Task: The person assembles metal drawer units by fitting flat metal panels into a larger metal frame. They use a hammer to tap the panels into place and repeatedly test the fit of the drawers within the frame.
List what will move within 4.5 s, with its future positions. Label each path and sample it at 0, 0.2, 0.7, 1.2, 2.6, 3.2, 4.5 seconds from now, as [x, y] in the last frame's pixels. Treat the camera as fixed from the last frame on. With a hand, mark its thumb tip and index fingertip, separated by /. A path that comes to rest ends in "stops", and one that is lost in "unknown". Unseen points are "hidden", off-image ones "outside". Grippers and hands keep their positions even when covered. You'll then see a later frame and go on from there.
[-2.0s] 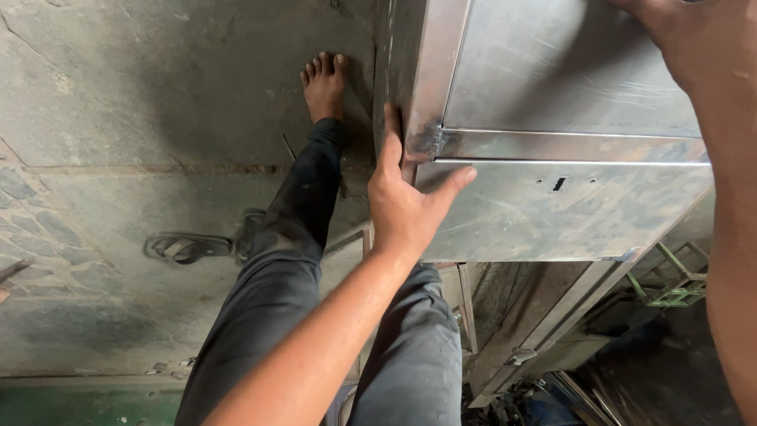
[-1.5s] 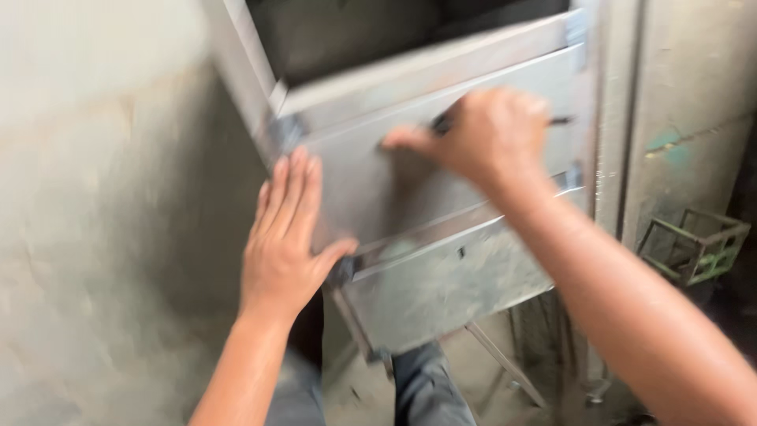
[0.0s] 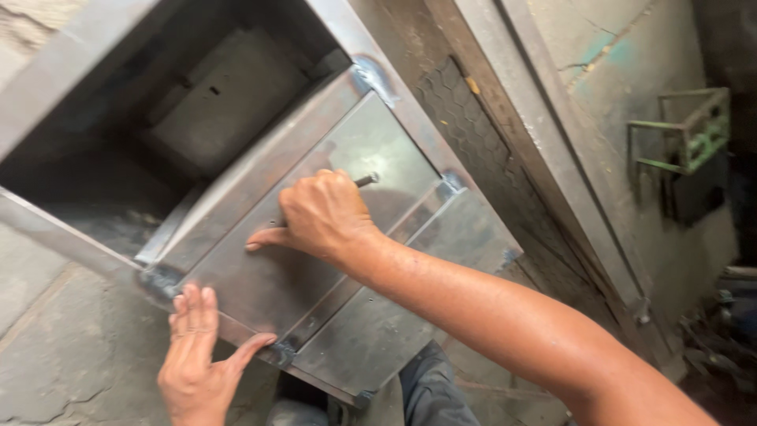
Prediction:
flat steel door panel with keyhole: [322, 225] [315, 219] [317, 224] [412, 338] outside [497, 196] [482, 175]
wooden-handled hammer: hidden hidden hidden [557, 236] outside [575, 202] [570, 176]
pointed steel punch rod: [334, 192] [335, 193] [343, 196] [521, 406] hidden hidden hidden
left hand: [267, 334]/[206, 291] [267, 332]/[206, 289] [251, 333]/[171, 294] [399, 336]/[381, 302] outside/[642, 382] [470, 178]/[448, 191] [462, 165]/[443, 172]
right hand: [253, 254]/[313, 219] [253, 253]/[315, 217] [254, 259]/[324, 222] outside outside [572, 210]/[569, 205] [587, 191]/[588, 167]

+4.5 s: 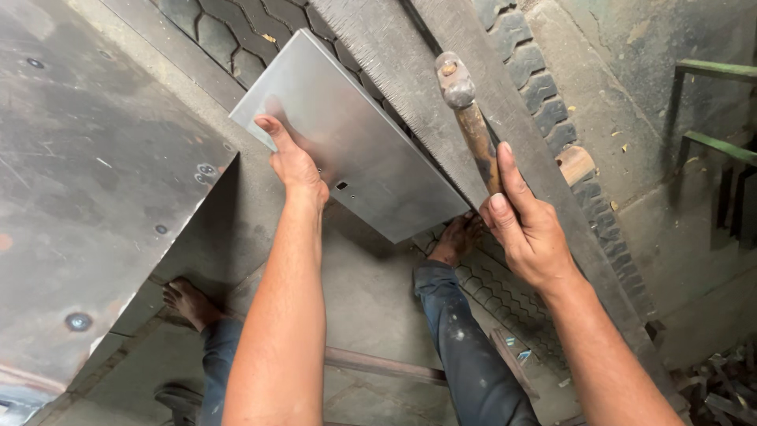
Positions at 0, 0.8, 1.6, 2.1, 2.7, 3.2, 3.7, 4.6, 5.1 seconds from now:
wooden-handled hammer: [485, 160] [475, 170] [434, 95] [425, 91] [417, 97] [438, 99] [438, 104] [441, 123] [459, 127]
pointed steel punch rod: hidden hidden hidden hidden hidden [419, 133] [418, 143] [423, 161] [440, 168]
left hand: [266, 119]/[296, 128] [277, 99]/[313, 122] [283, 98]/[322, 144] [284, 99]/[320, 139] [280, 102]/[320, 146] [284, 99]/[322, 149] stops
right hand: [492, 200]/[505, 145] [483, 211]/[494, 158] [418, 127]/[423, 73] [410, 124]/[411, 71] [413, 130]/[414, 79] [426, 135]/[432, 88] [425, 140]/[429, 89] [432, 156]/[445, 112] [429, 152]/[440, 107]

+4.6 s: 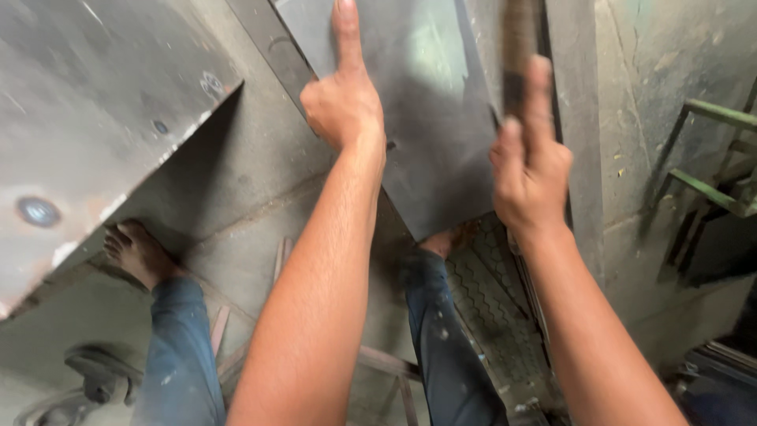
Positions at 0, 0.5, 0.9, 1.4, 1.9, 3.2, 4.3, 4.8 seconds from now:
flat steel door panel with keyhole: [405, 95] [409, 93] [411, 93] [417, 96] [413, 90] [370, 165] hidden hidden
wooden-handled hammer: [517, 85] [532, 95] [505, 94] [509, 113] [502, 99] [520, 103] outside outside
pointed steel punch rod: [496, 121] [507, 134] [490, 130] [497, 150] [490, 138] hidden hidden hidden
left hand: [351, 8]/[361, 93] [351, 8]/[361, 93] [349, 13]/[358, 95] [352, 8]/[355, 89] [349, 6]/[353, 86] [307, 153]/[307, 148] unknown
right hand: [508, 117]/[544, 66] [498, 114]/[531, 63] [508, 135]/[543, 87] [510, 152]/[542, 102] [501, 143]/[532, 92] [517, 144]/[568, 106] unknown

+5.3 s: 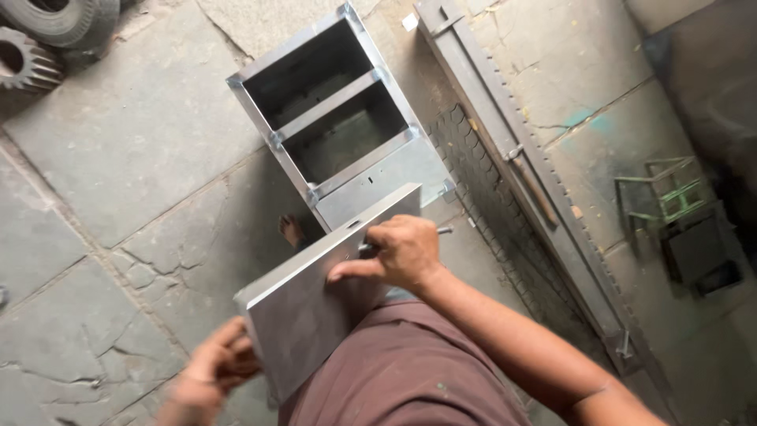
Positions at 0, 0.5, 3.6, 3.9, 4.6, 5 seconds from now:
flat steel door panel with keyhole: [329, 284] [279, 198] hidden [355, 130] [349, 123] [352, 120]
pointed steel punch rod: [408, 238] [357, 155] hidden [354, 108] [362, 100] [365, 100]
left hand: [210, 320]/[271, 292] [219, 252]/[231, 219] [320, 185]/[276, 137] [320, 182]/[278, 140] [318, 175]/[295, 135] [319, 177]/[298, 141]
right hand: [333, 274]/[382, 249] [347, 152]/[367, 142] unknown

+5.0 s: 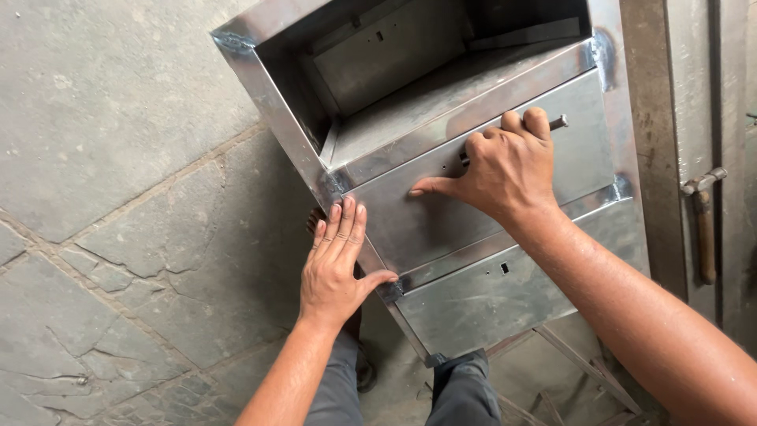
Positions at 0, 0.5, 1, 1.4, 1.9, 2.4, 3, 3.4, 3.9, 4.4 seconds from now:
pointed steel punch rod: [518, 140] [489, 142] [477, 132] [479, 129] [484, 134] [500, 139] [506, 138] [520, 135] [509, 134] [489, 135]
left hand: [393, 278]/[356, 207] [389, 272]/[349, 208] [381, 272]/[345, 207] [385, 272]/[350, 205] [386, 272]/[347, 203] [391, 270]/[351, 207] [393, 273]/[352, 205] [394, 274]/[358, 204] [393, 271]/[355, 207] [371, 269]/[335, 212]

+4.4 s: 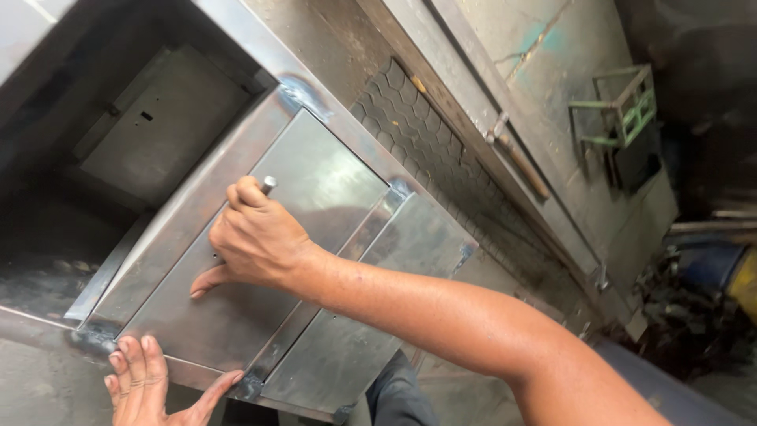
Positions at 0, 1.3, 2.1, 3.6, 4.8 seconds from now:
pointed steel punch rod: [253, 204] [238, 199] [245, 201] [263, 194] [262, 195]
right hand: [204, 300]/[259, 226] [203, 303]/[256, 229] [205, 298]/[259, 224] [217, 282]/[269, 225] [203, 298]/[261, 229]

